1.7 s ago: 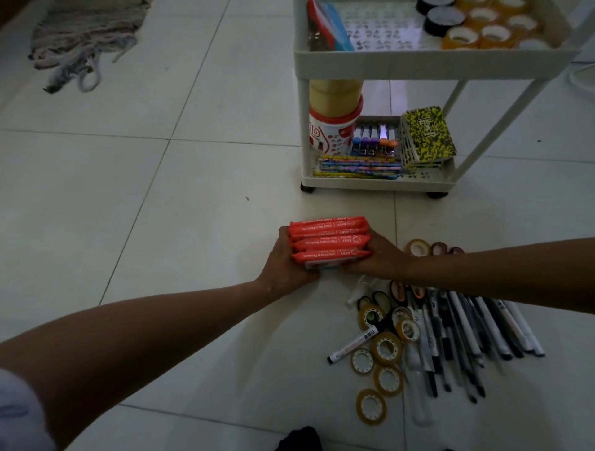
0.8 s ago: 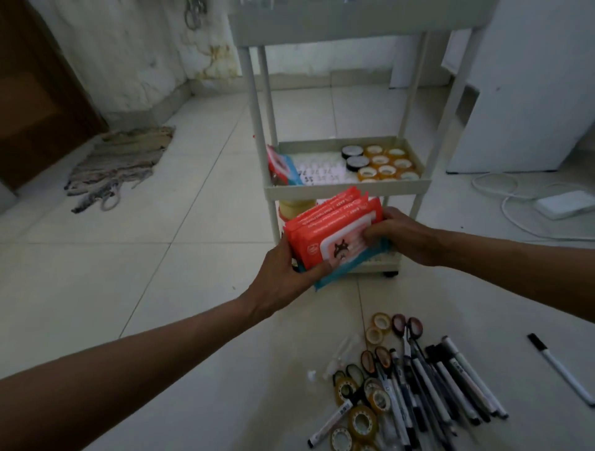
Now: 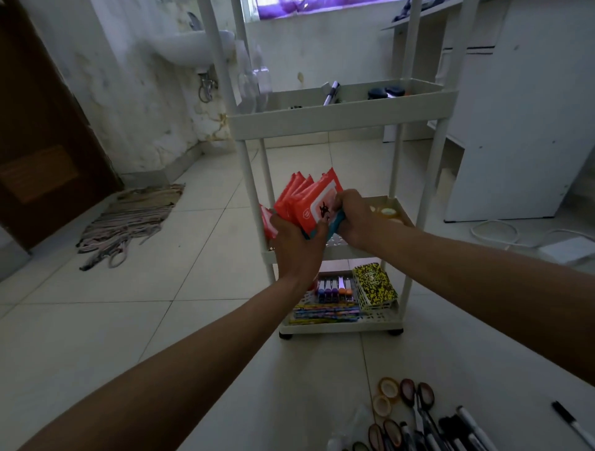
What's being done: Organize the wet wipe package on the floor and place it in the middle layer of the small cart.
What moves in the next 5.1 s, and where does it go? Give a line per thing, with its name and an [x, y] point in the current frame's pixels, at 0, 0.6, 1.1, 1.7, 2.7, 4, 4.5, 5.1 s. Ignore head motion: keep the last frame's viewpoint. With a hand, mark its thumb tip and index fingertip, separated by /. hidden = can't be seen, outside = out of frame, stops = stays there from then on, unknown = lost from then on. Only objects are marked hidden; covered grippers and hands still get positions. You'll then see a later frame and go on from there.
stack of red wet wipe packs: [310, 202] [295, 207] [294, 221] [287, 218] stops
left hand: [323, 218]/[287, 205] [321, 227]/[288, 214] [247, 240]/[258, 240] [245, 195]/[277, 212] [281, 238]/[264, 213] [290, 245]/[260, 203] [287, 267]/[250, 241] [330, 334]/[323, 309]
right hand: [330, 213]/[319, 198] [310, 206]/[299, 213] [290, 202]/[293, 217] [288, 205]/[292, 219] [283, 193]/[290, 209] [298, 220]/[298, 222] [309, 219]/[311, 223] [353, 286]/[348, 286]

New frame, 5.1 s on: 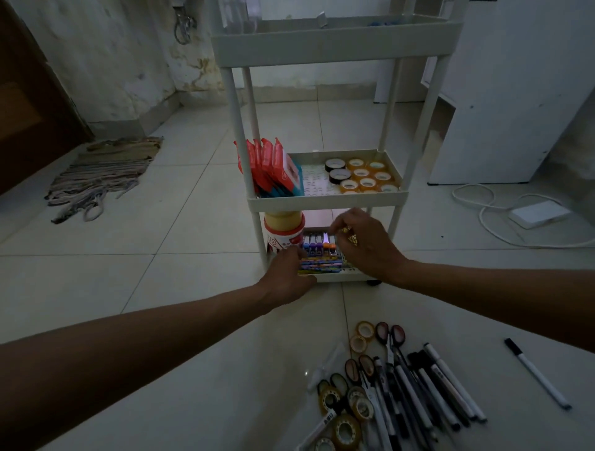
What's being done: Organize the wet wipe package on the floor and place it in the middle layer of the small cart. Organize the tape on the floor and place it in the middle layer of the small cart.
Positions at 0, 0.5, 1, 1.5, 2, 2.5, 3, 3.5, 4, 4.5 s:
amber tape roll: [365, 330] [365, 330] [365, 330] [365, 330] [365, 339] [372, 337] [362, 302] [365, 279] [369, 199] [373, 178]
amber tape roll: [330, 400] [330, 400] [330, 400] [330, 400] [328, 395] [327, 391] [334, 317] [337, 284] [350, 193] [346, 160]
left hand: [314, 278]/[309, 256] [327, 345]/[321, 323] [317, 360]/[323, 350] [330, 356]/[341, 357] [317, 394]/[341, 386] [319, 402]/[328, 372] [345, 338]/[327, 306] [351, 301]/[346, 277] [365, 205]/[367, 183] [358, 170]/[358, 146]
right hand: [339, 233]/[334, 233] [378, 305]/[370, 307] [387, 336]/[368, 321] [380, 338]/[360, 323] [364, 347]/[361, 331] [377, 349]/[367, 326] [363, 318]/[365, 299] [362, 293]/[363, 277] [368, 202]/[356, 192] [367, 184]/[370, 172]

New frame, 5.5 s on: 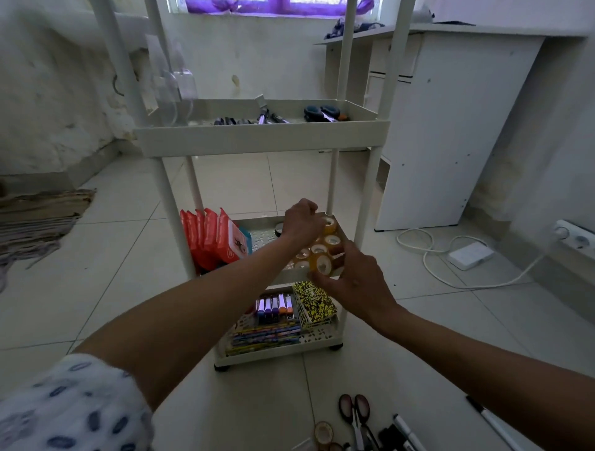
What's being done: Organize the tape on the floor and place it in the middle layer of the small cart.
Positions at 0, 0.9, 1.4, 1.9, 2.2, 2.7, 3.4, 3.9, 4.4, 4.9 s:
amber tape roll: [322, 265] [317, 239] [331, 237] stops
left hand: [322, 219]/[315, 208] [315, 228]/[301, 229] [327, 228]/[311, 226] [333, 244]/[333, 241] [315, 340]/[316, 339] outside outside outside outside outside
right hand: [308, 271]/[326, 247] [318, 273]/[326, 263] [318, 341]/[318, 343] [330, 396]/[329, 391] [330, 422]/[321, 414] [332, 444]/[313, 424] [336, 437]/[310, 417] outside outside outside

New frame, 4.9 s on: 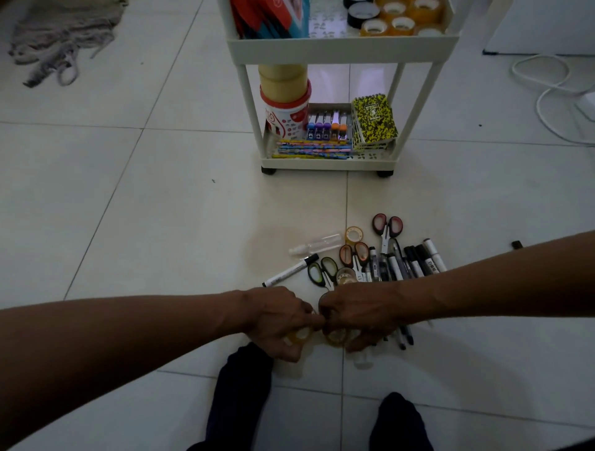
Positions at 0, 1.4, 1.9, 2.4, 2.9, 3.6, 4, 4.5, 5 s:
thin yellow tape roll: [337, 335] [349, 283] hidden hidden hidden hidden hidden hidden hidden
small pale tape roll: [303, 331] [300, 328] [303, 229] [308, 227] [320, 224] hidden hidden hidden hidden
small amber tape roll: hidden [351, 283] [361, 223] [357, 231] hidden hidden hidden hidden hidden
small yellow tape roll: [353, 234] [353, 234] [353, 234] [351, 234] [348, 227] [326, 220] [327, 219] hidden hidden
left hand: [298, 347]/[319, 321] [298, 338]/[308, 307] [304, 242]/[307, 219] [311, 236]/[302, 216] [321, 231]/[319, 213] [319, 234]/[311, 208] [328, 229]/[335, 201] [329, 223]/[328, 214] [344, 163]/[350, 143]
right hand: [343, 342]/[325, 322] [352, 295]/[345, 272] [361, 229]/[359, 212] [356, 241]/[345, 223] [346, 236]/[347, 218] [326, 228]/[325, 206] [351, 218]/[357, 205] [368, 211]/[372, 205] [387, 119]/[383, 151]

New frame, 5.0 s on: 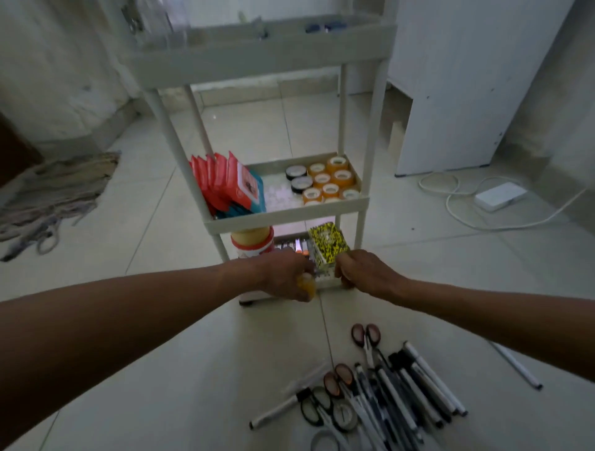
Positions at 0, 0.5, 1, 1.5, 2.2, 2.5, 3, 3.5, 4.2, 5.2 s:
left hand: [312, 295]/[313, 275] [311, 235]/[310, 222] [302, 197]/[296, 194] [289, 179]/[286, 162] [307, 180]/[300, 163] [320, 189]/[316, 168] [330, 198]/[335, 178] [308, 195]/[310, 177] [315, 194]/[311, 184] [303, 193]/[294, 196]
right hand: [337, 255]/[341, 279] [316, 201]/[320, 176] [313, 175]/[322, 152] [314, 170]/[318, 149] [317, 154]/[313, 150] [347, 204]/[340, 213] [360, 213]/[360, 218] [334, 186]/[330, 183] [332, 195]/[328, 195] [318, 173]/[322, 171]

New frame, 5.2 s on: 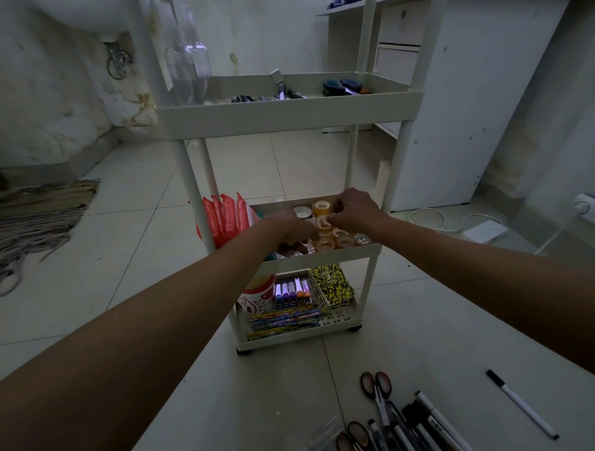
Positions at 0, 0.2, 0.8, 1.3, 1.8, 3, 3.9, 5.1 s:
left hand: [315, 238]/[304, 240] [323, 240]/[309, 241] [321, 241]/[306, 242] [317, 238]/[310, 244] [293, 184]/[305, 199] [312, 216]/[305, 211] [318, 214]/[301, 203] [322, 209]/[320, 208]
right hand: [329, 218]/[331, 214] [326, 224]/[332, 221] [325, 221]/[329, 225] [323, 223]/[326, 225] [311, 211]/[303, 196] [350, 228]/[345, 210] [345, 209]/[341, 201] [345, 224]/[338, 212]

